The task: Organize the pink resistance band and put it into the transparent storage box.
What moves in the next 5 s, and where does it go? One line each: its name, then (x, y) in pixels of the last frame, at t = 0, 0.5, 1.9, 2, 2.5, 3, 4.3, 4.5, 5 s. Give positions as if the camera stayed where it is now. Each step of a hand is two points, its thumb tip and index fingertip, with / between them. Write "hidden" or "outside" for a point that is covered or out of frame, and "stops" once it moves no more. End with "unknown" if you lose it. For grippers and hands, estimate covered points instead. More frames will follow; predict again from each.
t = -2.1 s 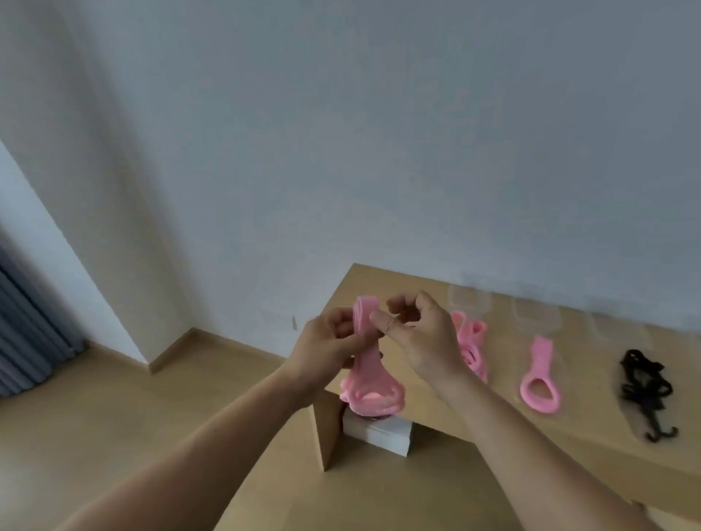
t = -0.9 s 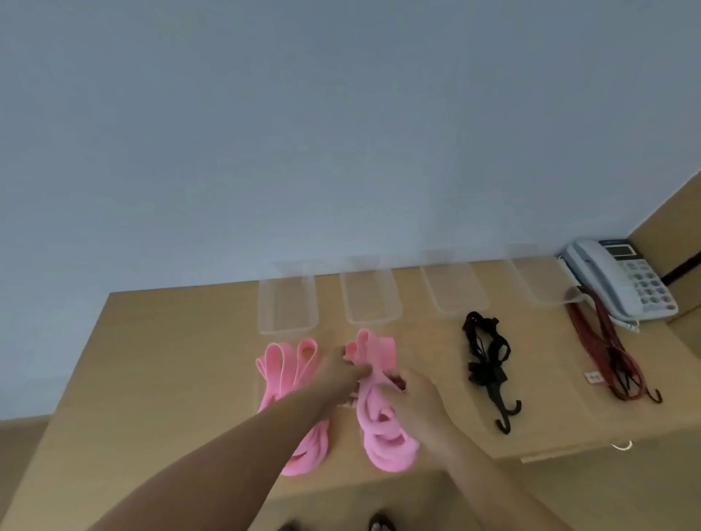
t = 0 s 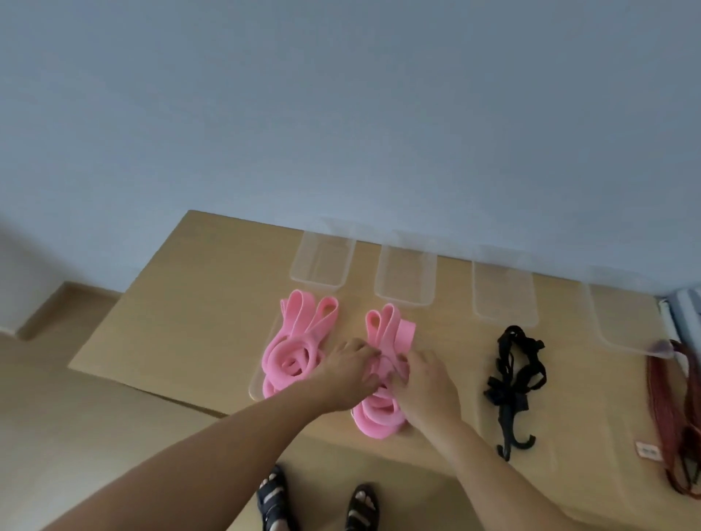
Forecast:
bundle of pink resistance bands: (383, 378) (393, 352) stops
left hand: (377, 374)/(377, 352) (186, 378)/(179, 338) outside outside outside outside outside outside outside
right hand: (390, 367)/(401, 367) (219, 367)/(229, 333) outside outside outside outside outside outside outside

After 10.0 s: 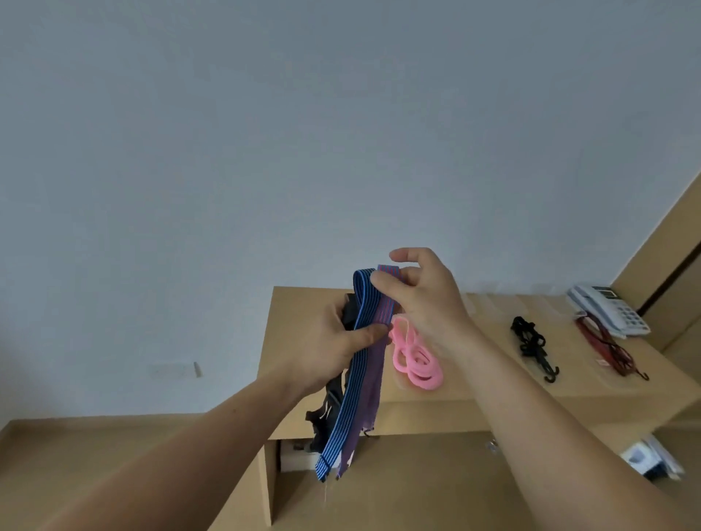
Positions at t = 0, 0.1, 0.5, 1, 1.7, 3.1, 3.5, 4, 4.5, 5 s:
black strap with hooks: (332, 394) (334, 385) (382, 367) (479, 348) (595, 347) outside (700, 333) (662, 336) (677, 334) (663, 329)
blue striped bungee strap: (357, 367) (361, 358) (407, 350) (517, 356) (684, 394) outside outside outside outside outside
purple bungee strap: (377, 361) (381, 353) (427, 348) (532, 339) outside outside outside outside outside outside
left hand: (382, 329)/(380, 320) (384, 313)/(378, 303) (436, 301)/(424, 288) (528, 288)/(514, 275) (614, 329)/(607, 313) outside outside (693, 306)/(688, 313) (700, 327)/(690, 318) (698, 320)/(700, 323)
right hand: (373, 272)/(388, 256) (400, 272)/(415, 263) (391, 373)/(400, 352) (510, 388)/(506, 372) (654, 357)/(654, 356) outside outside outside outside outside

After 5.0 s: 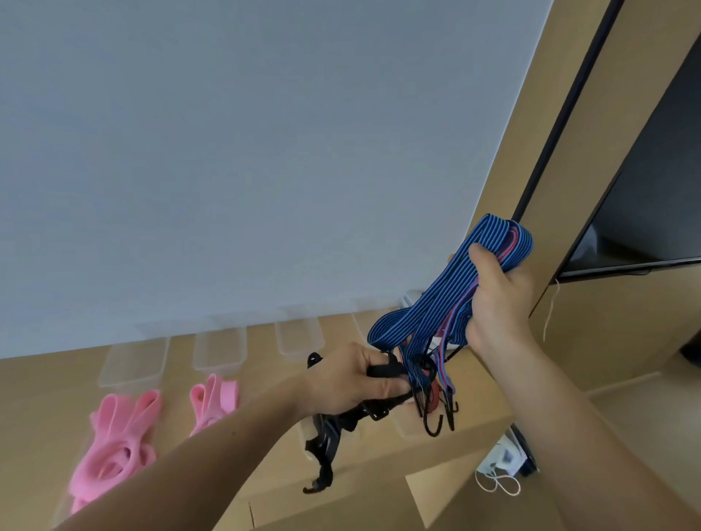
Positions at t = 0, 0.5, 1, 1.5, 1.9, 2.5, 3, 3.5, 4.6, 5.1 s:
black strap with hooks: (353, 411) (380, 402) (403, 397) (454, 359) (452, 349) (409, 356) (407, 355) (410, 351) (367, 297) (309, 305)
blue striped bungee strap: (449, 290) (454, 293) (471, 293) (462, 276) (465, 264) (420, 363) (402, 379) (403, 379) (409, 355) (409, 355)
purple bungee strap: (451, 317) (455, 323) (470, 323) (481, 285) (478, 289) (444, 379) (434, 391) (440, 384) (432, 358) (432, 358)
left hand: (406, 384)/(396, 396) (411, 404)/(380, 409) (425, 367)/(421, 377) (462, 333)/(469, 343) (442, 311)/(456, 320) (404, 309)/(404, 319) (399, 316)/(400, 324) (404, 313)/(406, 320) (376, 208)/(372, 228) (274, 309)/(246, 288)
right hand: (472, 247)/(471, 250) (487, 255)/(494, 270) (506, 258)/(508, 262) (503, 239)/(503, 244) (490, 233)/(486, 239) (426, 328)/(426, 333) (408, 338)/(420, 336) (413, 322)/(418, 308) (344, 339)/(349, 326) (345, 304)/(337, 298)

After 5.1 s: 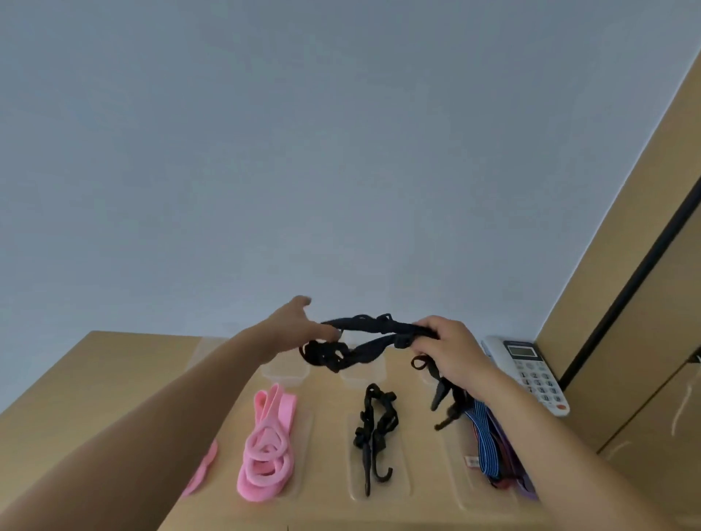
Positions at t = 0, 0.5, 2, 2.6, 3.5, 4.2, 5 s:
black strap with hooks: (372, 337) (394, 365) (375, 403) stops
pink resistance band with loop handles: (202, 469) (202, 469) (202, 469) (178, 440) (201, 400) (180, 344) (183, 337)
left hand: (338, 335)/(316, 308) (414, 378)/(409, 358) (325, 392)/(322, 377) (130, 418)/(146, 397) (182, 357)/(200, 353) (160, 256)/(171, 282) (163, 280)/(173, 289)
right hand: (410, 342)/(402, 335) (393, 331)/(384, 327) (373, 369)/(381, 364) (170, 438)/(170, 448) (200, 334)/(195, 346) (174, 260)/(166, 263) (173, 272)/(164, 269)

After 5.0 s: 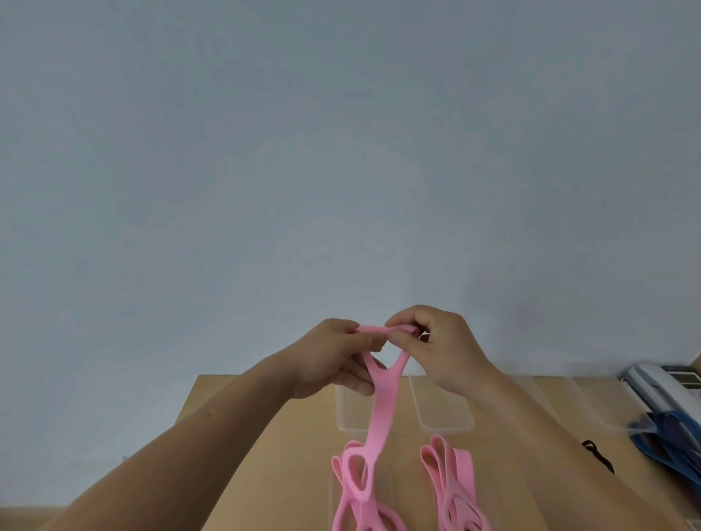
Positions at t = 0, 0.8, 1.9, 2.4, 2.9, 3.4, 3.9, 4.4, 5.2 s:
pink resistance band with loop handles: (382, 405) (387, 383) (387, 381) (387, 402) (383, 389) (384, 377) (375, 389) (382, 376) (382, 383)
left hand: (379, 344)/(384, 352) (386, 340)/(382, 332) (383, 344)/(383, 333) (391, 345)/(388, 347) (390, 346)/(385, 339) (381, 353)/(377, 346) (379, 347)/(374, 341) (374, 354)/(373, 342) (379, 363)/(371, 336)
right hand: (388, 332)/(386, 331) (398, 332)/(397, 326) (399, 335)/(395, 325) (393, 336)/(393, 328) (391, 351)/(389, 328) (386, 343)/(387, 326) (382, 351)/(383, 332) (378, 341)/(383, 328) (378, 343)/(381, 346)

